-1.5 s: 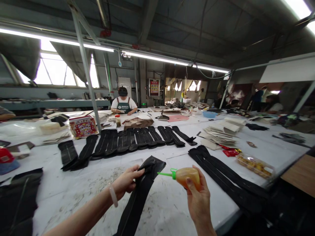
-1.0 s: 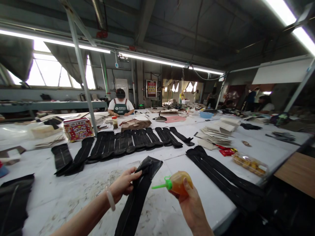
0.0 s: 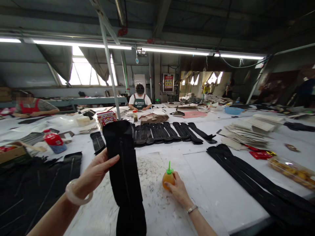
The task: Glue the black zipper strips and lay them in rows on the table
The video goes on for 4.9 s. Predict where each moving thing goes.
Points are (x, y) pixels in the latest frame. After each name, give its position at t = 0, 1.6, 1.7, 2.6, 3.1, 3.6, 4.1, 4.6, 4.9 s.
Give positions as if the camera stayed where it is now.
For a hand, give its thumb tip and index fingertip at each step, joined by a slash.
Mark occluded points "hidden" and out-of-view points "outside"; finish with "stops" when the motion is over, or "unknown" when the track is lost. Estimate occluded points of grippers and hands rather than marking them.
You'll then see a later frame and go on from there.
black zipper strip: (126, 180) (201, 168) (205, 166) (224, 183) stops
black zipper strip: (68, 177) (68, 177) (68, 177) (68, 177) (66, 182) (89, 180) (141, 200) stops
left hand: (121, 156)/(122, 148) (201, 175)/(194, 167) (202, 183)/(195, 175) (77, 185)/(65, 185) (71, 187)/(61, 188) (92, 176)/(86, 176) (140, 196)/(149, 200) (142, 196)/(153, 199) (144, 197)/(153, 199)
right hand: (165, 183)/(169, 176) (215, 202)/(217, 182) (220, 200)/(220, 182) unknown

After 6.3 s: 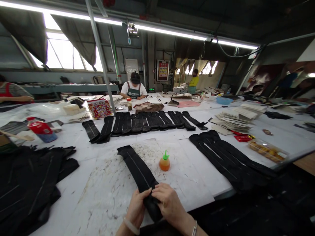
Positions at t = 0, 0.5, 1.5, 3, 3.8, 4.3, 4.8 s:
orange glue bottle with green nozzle: (165, 163) (165, 163) (165, 163) (169, 160) (162, 158) (163, 157) (166, 158)
black zipper strip: (140, 177) (143, 180) (143, 179) (141, 186) (142, 185) stops
left hand: (154, 189)/(151, 186) (152, 190)/(153, 185) (147, 200)/(152, 187) (142, 191)/(146, 185) (143, 191)/(148, 185) (144, 190)/(150, 186) (142, 184)/(149, 184)
right hand: (156, 198)/(148, 199) (148, 192)/(149, 183) (166, 171)/(168, 166) (168, 164)/(169, 148) (162, 162)/(160, 147) (162, 160)/(159, 147) (168, 159)/(163, 147)

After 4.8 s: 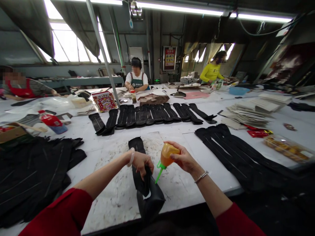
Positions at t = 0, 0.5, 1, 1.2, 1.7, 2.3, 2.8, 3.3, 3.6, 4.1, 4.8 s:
orange glue bottle with green nozzle: (168, 155) (175, 157) (182, 158) (185, 159) (194, 155) (208, 151) (211, 152) (214, 154) (216, 156) (219, 150) (219, 150)
black zipper strip: (143, 178) (143, 178) (144, 175) (145, 173) (149, 172) (151, 167) (152, 164) (153, 163) (154, 161) (152, 159) (156, 161)
left hand: (143, 179)/(150, 179) (143, 180)/(148, 176) (144, 176)/(148, 171) (147, 171)/(148, 167) (150, 167)/(150, 164) (152, 162)/(153, 158) (154, 159)/(155, 155) (155, 156)/(155, 152) (158, 154)/(156, 150) (159, 146)/(152, 144) (163, 145)/(157, 144)
right hand: (169, 156)/(166, 143) (177, 158)/(171, 145) (186, 158)/(178, 147) (189, 159)/(181, 149) (200, 153)/(192, 146) (212, 149)/(206, 144) (216, 150)/(210, 144) (221, 154)/(213, 144) (222, 157)/(214, 147) (225, 149)/(215, 144) (221, 150)/(222, 145)

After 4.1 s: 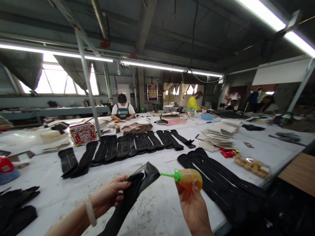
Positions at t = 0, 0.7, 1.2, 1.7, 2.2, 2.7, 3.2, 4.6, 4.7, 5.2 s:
orange glue bottle with green nozzle: (190, 179) (190, 179) (184, 182) (180, 185) (175, 199) (166, 194) (163, 192) stops
black zipper strip: (126, 203) (132, 205) (130, 212) (132, 210) (109, 231) (113, 223) (114, 224) (114, 224) (114, 223) (116, 221)
left hand: (134, 183)/(128, 182) (139, 181)/(134, 181) (141, 180)/(136, 180) (143, 179)/(139, 179) (123, 185)/(117, 183) (115, 227)/(110, 208) (114, 208)/(113, 206) outside/(129, 234) outside/(130, 232) (135, 235)/(133, 230)
right hand: (194, 178)/(188, 173) (192, 179)/(194, 172) (186, 182)/(192, 172) (183, 184)/(185, 176) (183, 190)/(172, 196) (167, 189)/(164, 189) (160, 195)/(166, 187) outside/(143, 230) outside/(153, 225) (144, 235)/(138, 229)

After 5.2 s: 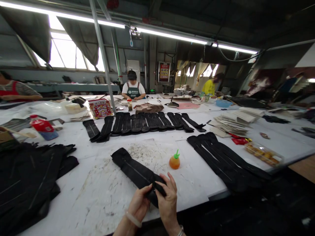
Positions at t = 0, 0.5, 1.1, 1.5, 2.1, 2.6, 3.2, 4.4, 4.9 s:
orange glue bottle with green nozzle: (175, 162) (175, 162) (175, 162) (175, 162) (175, 161) (179, 160) (165, 160) (148, 156) (150, 157)
black zipper strip: (138, 174) (137, 179) (136, 180) (136, 180) (135, 183) (131, 184) (129, 189) stops
left hand: (152, 185)/(151, 182) (149, 196)/(147, 188) (146, 194)/(137, 208) (147, 203)/(151, 183) (143, 201)/(146, 187) (135, 194)/(138, 186) (130, 194)/(135, 187) stops
right hand: (160, 186)/(155, 182) (147, 191)/(149, 194) (145, 195)/(147, 182) (144, 198)/(148, 185) (172, 165)/(176, 157) (183, 160)/(178, 154) (168, 158)/(166, 153) (148, 163)/(148, 145) (151, 161)/(148, 147)

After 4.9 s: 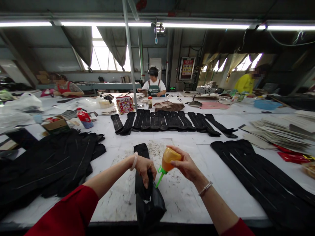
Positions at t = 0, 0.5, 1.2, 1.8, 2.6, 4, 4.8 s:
orange glue bottle with green nozzle: (170, 158) (177, 162) (186, 165) (202, 163) (211, 165) (221, 159) (218, 160)
black zipper strip: (146, 185) (146, 184) (147, 180) (154, 173) (156, 170) (159, 163) (160, 167)
left hand: (147, 189)/(153, 185) (144, 187)/(148, 180) (145, 179)/(147, 172) (158, 168)/(155, 166) (161, 163)/(160, 162) (167, 147)/(161, 151) (168, 145)/(163, 149)
right hand: (170, 163)/(168, 147) (179, 165)/(174, 150) (188, 165)/(183, 155) (206, 163)/(201, 158) (213, 165)/(210, 157) (223, 160)/(217, 154) (217, 161)/(223, 156)

